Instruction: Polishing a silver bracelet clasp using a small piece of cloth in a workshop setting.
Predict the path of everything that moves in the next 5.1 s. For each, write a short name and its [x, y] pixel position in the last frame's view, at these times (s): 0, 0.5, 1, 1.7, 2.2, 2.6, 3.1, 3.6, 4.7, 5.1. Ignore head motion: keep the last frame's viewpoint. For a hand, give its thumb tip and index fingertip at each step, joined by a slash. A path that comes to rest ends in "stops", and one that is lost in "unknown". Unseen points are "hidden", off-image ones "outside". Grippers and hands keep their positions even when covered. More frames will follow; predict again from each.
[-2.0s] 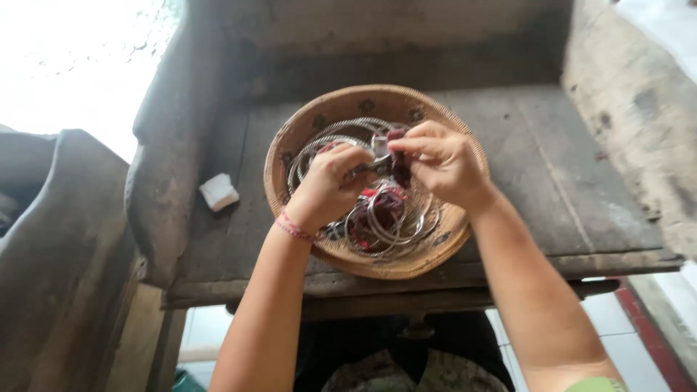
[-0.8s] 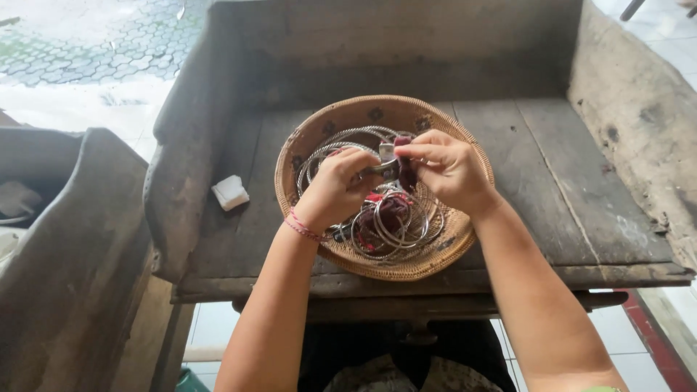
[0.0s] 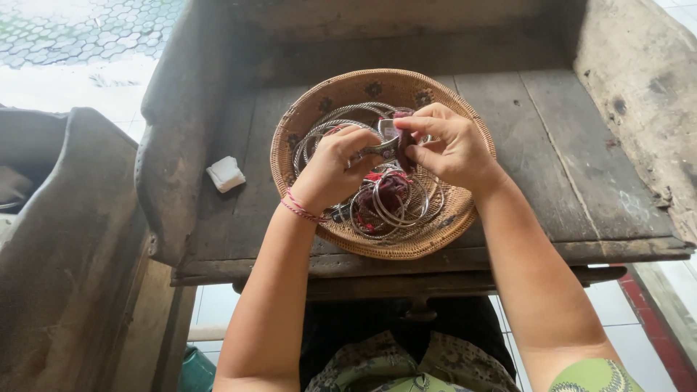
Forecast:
right hand: [406, 150]/[399, 120] [405, 149]/[398, 120] [404, 148]/[398, 119] [402, 150]/[400, 120] [398, 152]/[396, 122] [403, 149]/[400, 122] [403, 152]/[399, 126] [401, 152]/[397, 125] [397, 156]/[395, 135] [403, 160]/[394, 137]

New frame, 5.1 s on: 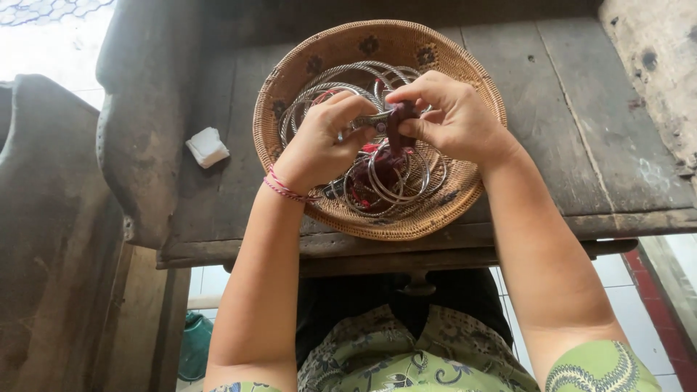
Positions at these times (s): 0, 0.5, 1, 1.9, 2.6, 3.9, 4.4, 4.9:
wide silver bracelet: [377, 119] [377, 118] [391, 118] [385, 129] [389, 139] [387, 141] [392, 142] [387, 130]
small maroon polishing cloth: [401, 123] [401, 121] [411, 122] [405, 122] [411, 135] [409, 136] [413, 135] [411, 122]
left hand: [374, 132]/[376, 121] [377, 131]/[379, 122] [386, 131]/[387, 123] [382, 132]/[391, 133] [379, 135]/[390, 140] [378, 138]/[385, 144] [383, 140]/[392, 145] [376, 134]/[384, 135]
right hand: [401, 129]/[390, 102] [402, 124]/[394, 104] [401, 123]/[399, 106] [392, 144]/[391, 112] [402, 141]/[397, 132] [402, 156]/[402, 135] [403, 151]/[408, 132] [399, 142]/[394, 111]

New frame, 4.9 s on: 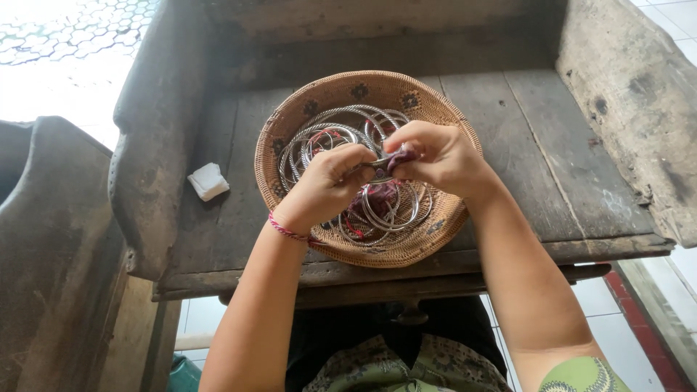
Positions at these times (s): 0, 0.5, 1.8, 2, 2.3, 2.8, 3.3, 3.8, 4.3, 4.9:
wide silver bracelet: [380, 166] [382, 176] [402, 174] [389, 172] [388, 178] [390, 178] [387, 176] [385, 174] [390, 169] [391, 172]
small maroon polishing cloth: [401, 159] [410, 164] [421, 157] [393, 160] [401, 171] [408, 173] [409, 174] [408, 175] [406, 169] [402, 171]
left hand: [370, 169]/[378, 170] [369, 174]/[378, 176] [390, 167]/[380, 189] [382, 153]/[374, 179] [382, 157]/[372, 186] [379, 153]/[370, 189] [374, 152]/[372, 188] [370, 150]/[374, 186] [385, 156]/[383, 185] [389, 158]/[380, 188]
right hand: [391, 176]/[386, 149] [397, 176]/[396, 166] [420, 140]/[411, 153] [391, 168]/[378, 145] [391, 171]/[388, 172] [391, 176]/[391, 177] [393, 172]/[396, 172] [392, 181]/[394, 181] [394, 168]/[400, 176] [389, 175]/[397, 181]

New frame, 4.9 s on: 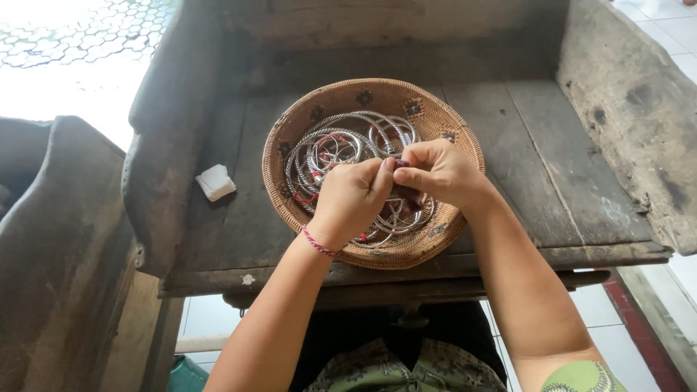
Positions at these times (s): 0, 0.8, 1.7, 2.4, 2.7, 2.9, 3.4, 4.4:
wide silver bracelet: [393, 176] [392, 183] [389, 186] [386, 176] [391, 181] [383, 177] [381, 185] [380, 165]
small maroon polishing cloth: [404, 175] [416, 178] [414, 189] [418, 179] [405, 177] [398, 177] [402, 175] [403, 159]
left hand: [392, 163]/[383, 192] [391, 195]/[405, 192] [383, 200]/[395, 194] [377, 185]/[390, 185] [392, 194]/[402, 189] [385, 187]/[397, 177] [383, 195]/[398, 188] [375, 181]/[387, 175]
right hand: [391, 179]/[399, 185] [404, 158]/[404, 170] [400, 187]/[400, 181] [406, 172]/[400, 158] [389, 170]/[393, 150] [391, 169]/[389, 157] [397, 179]/[392, 177] [409, 161]/[393, 142]

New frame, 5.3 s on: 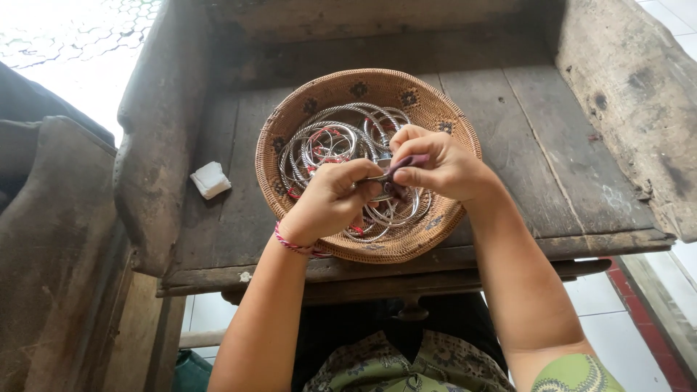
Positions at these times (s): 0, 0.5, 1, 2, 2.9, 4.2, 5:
small maroon polishing cloth: [406, 167] [408, 163] [410, 172] [417, 172] [402, 185] [401, 180] [409, 182]
right hand: [392, 180]/[391, 174] [398, 179]/[394, 176] [397, 187]/[392, 184] [398, 194]/[398, 187] [395, 203]/[400, 190] [378, 203]/[380, 176] [396, 205]/[400, 187]

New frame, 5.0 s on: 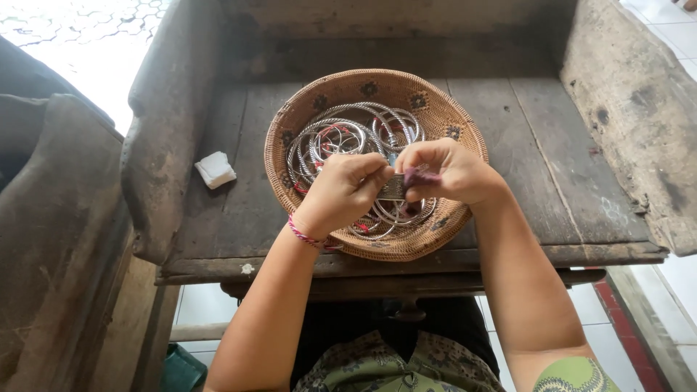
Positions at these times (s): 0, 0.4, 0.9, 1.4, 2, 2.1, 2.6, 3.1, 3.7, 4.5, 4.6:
wide silver bracelet: [391, 185] [393, 188] [405, 175] [400, 182] [400, 184] [400, 185] [400, 186] [397, 185] [395, 179] [397, 184] [397, 185]
small maroon polishing cloth: [416, 180] [416, 184] [433, 169] [418, 175] [425, 172] [430, 174] [430, 169] [430, 168] [420, 178] [415, 179] [415, 177]
left hand: [383, 170]/[384, 187] [390, 175]/[390, 188] [393, 161]/[394, 174] [395, 168]/[384, 187] [391, 170]/[381, 189] [390, 169]/[380, 192] [389, 169]/[380, 193] [387, 169]/[378, 191] [386, 166]/[378, 183] [392, 175]/[383, 190] [391, 173]/[385, 190]
right hand: [402, 202]/[406, 185] [400, 203]/[401, 192] [415, 183]/[418, 181] [404, 187]/[407, 188] [406, 188]/[415, 187] [410, 183]/[413, 180] [411, 184]/[414, 182] [413, 188]/[412, 179] [403, 195]/[405, 180] stops

